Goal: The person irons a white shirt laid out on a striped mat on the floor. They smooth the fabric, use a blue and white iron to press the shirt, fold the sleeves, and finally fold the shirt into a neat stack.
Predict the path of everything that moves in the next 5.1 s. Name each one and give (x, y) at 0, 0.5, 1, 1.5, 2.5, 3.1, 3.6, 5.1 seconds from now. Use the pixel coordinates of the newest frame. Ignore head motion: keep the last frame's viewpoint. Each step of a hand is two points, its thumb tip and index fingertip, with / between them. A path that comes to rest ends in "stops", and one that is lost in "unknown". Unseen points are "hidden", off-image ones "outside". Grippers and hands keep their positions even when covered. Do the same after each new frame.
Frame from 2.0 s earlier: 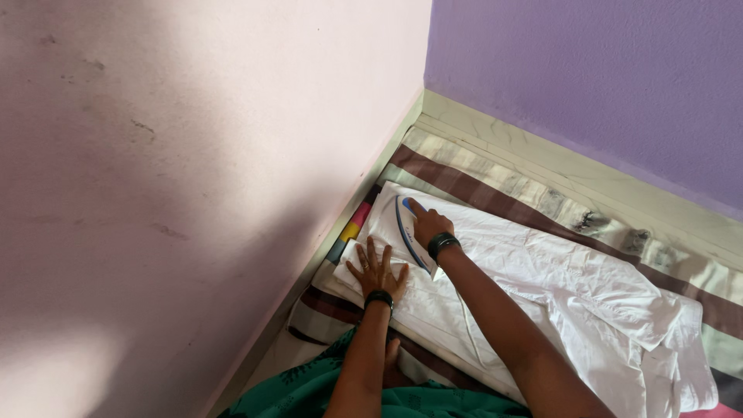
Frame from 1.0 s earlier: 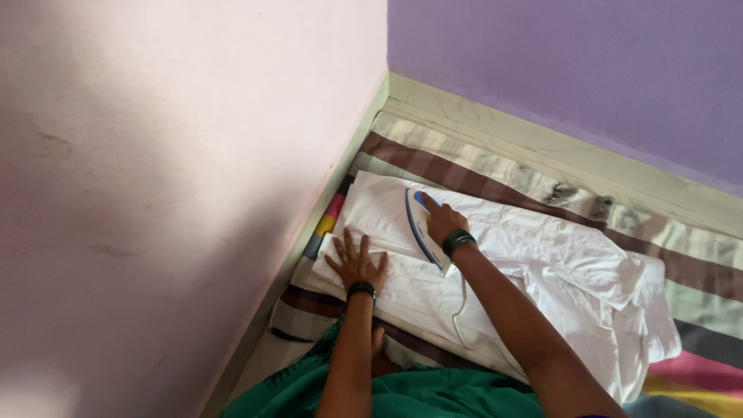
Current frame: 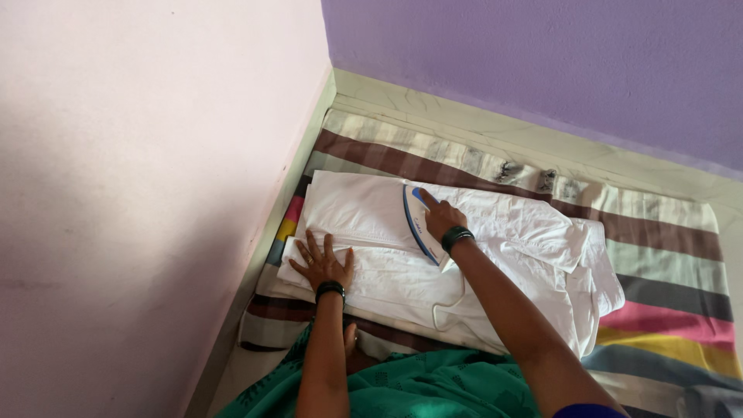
blue and white iron: (424, 224) (444, 230) (457, 232) (482, 224) (533, 222) (385, 194) (378, 202) (438, 223)
left hand: (351, 251)/(327, 234) (352, 253)/(329, 236) (351, 253)/(328, 236) (349, 252)/(327, 235) (349, 252)/(326, 235) (349, 255)/(326, 239) (345, 253)/(324, 237) (294, 214)/(280, 200)
right hand: (426, 210)/(421, 186) (448, 218)/(445, 193) (460, 221)/(458, 196) (484, 213)/(480, 190) (547, 218)/(518, 204) (391, 189)/(364, 180) (386, 194)/(360, 188) (452, 219)/(421, 210)

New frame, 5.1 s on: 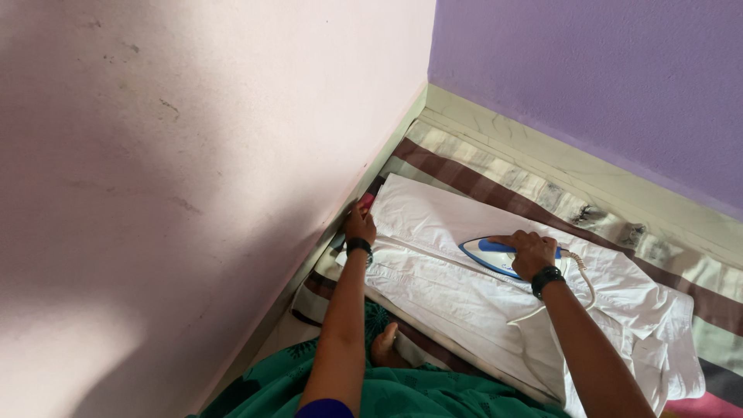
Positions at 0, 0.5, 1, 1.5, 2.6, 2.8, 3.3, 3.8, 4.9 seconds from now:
blue and white iron: (506, 255) (504, 255) (464, 245) (434, 234) (423, 229) (469, 244) (411, 205) (454, 241) (526, 247)
left hand: (369, 213)/(359, 198) (364, 216)/(357, 206) (399, 255)/(380, 229) (396, 256)/(379, 231) (393, 256)/(379, 233) (393, 256)/(384, 236) stops
right hand: (521, 255)/(491, 238) (519, 254)/(489, 238) (458, 243)/(451, 232) (427, 232)/(420, 222) (415, 225)/(408, 215) (464, 240)/(456, 226) (403, 198)/(397, 186) (448, 232)/(441, 215) (526, 237)/(518, 220)

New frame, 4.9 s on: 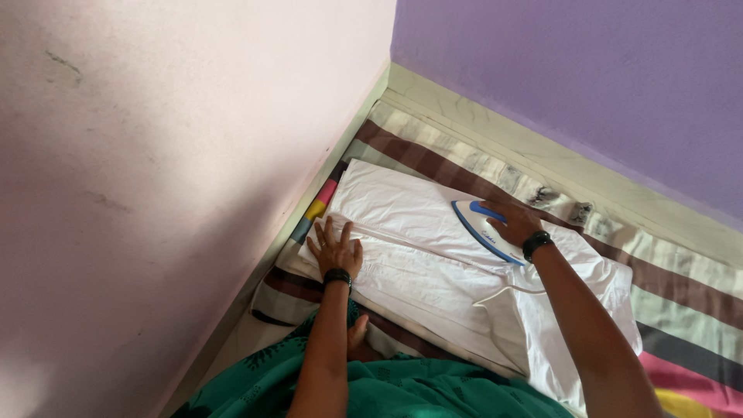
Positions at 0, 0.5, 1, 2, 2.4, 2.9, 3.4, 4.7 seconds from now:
blue and white iron: (489, 229) (364, 205) (475, 249) (479, 246) (505, 257) (589, 279) (584, 270) (678, 347)
left hand: (357, 241)/(348, 223) (359, 242)/(339, 222) (357, 241)/(337, 220) (358, 243)/(344, 219) (418, 246)/(407, 225) (456, 277)/(450, 247) stops
right hand: (489, 219)/(481, 203) (357, 201)/(344, 189) (477, 248)/(460, 233) (473, 245)/(458, 230) (492, 253)/(482, 237) (570, 271)/(563, 252) (564, 261)/(558, 241) (658, 349)/(685, 341)

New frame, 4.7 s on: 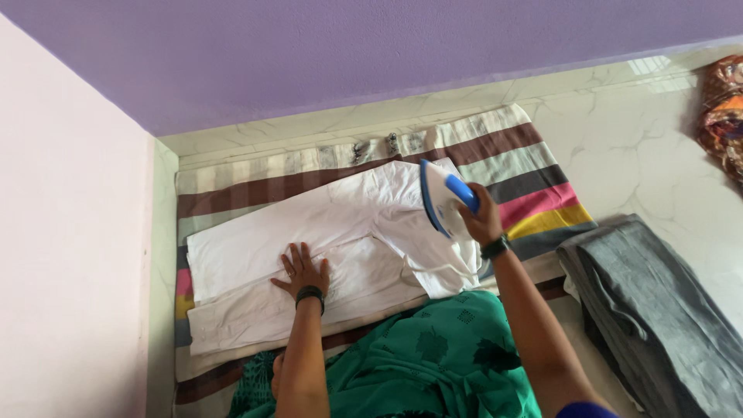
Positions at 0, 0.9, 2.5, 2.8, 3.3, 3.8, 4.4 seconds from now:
blue and white iron: (448, 201) (533, 224) (530, 238) stops
left hand: (325, 261)/(302, 245) (430, 281)/(439, 277) (335, 254)/(334, 241) (332, 243)/(323, 228) outside/(455, 399) (399, 383)/(392, 374) (210, 272)/(206, 269)
right hand: (458, 204)/(467, 185) (533, 222)/(545, 219) (346, 273)/(339, 253) (427, 212)/(432, 202) (422, 215)/(418, 217) (418, 225)/(419, 200) (424, 185)/(427, 188)

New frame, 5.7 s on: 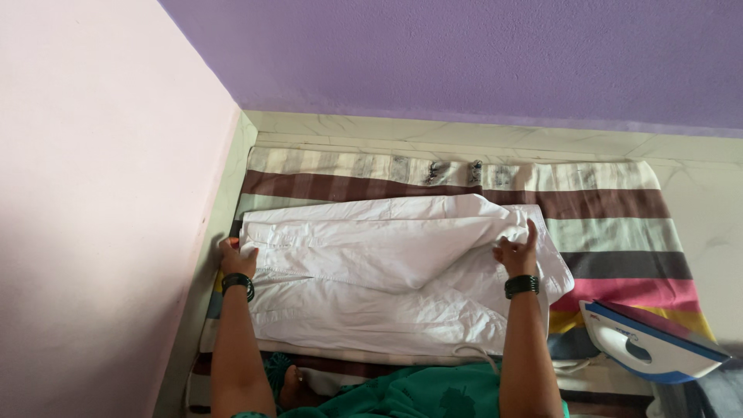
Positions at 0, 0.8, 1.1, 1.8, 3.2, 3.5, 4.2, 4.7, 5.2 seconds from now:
blue and white iron: (648, 344) (648, 344) (648, 344) (648, 344) (648, 344) (648, 344) (668, 327) (446, 245) (346, 241)
left hand: (254, 243)/(237, 238) (259, 246)/(255, 238) (260, 248)/(253, 240) (329, 265)/(324, 270) (320, 247)/(295, 226) (299, 253)/(273, 239) (413, 303)/(402, 271) (421, 310)/(412, 275) (422, 308)/(412, 274)
right hand: (503, 240)/(530, 223) (456, 241)/(464, 223) (467, 237)/(484, 219) (472, 236)/(480, 225) (469, 234)/(477, 209) (472, 271)/(474, 246) (657, 329)/(696, 332) (445, 249)/(459, 232) (336, 245)/(340, 227)

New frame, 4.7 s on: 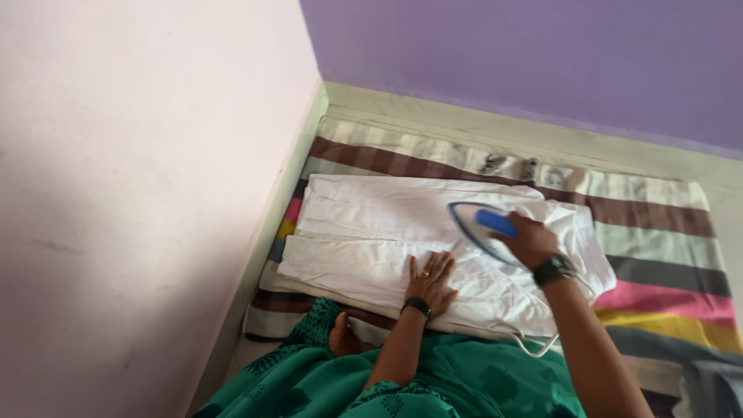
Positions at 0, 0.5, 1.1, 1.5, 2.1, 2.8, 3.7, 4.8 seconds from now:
blue and white iron: (493, 233) (392, 215) (358, 209) (359, 211) (348, 216) (371, 213) (364, 193) (451, 204)
right hand: (494, 236)/(509, 223) (383, 216)/(389, 201) (350, 211)/(355, 196) (352, 212)/(357, 197) (341, 217)/(345, 201) (361, 208)/(370, 194) (351, 188)/(363, 174) (441, 199)/(449, 184)

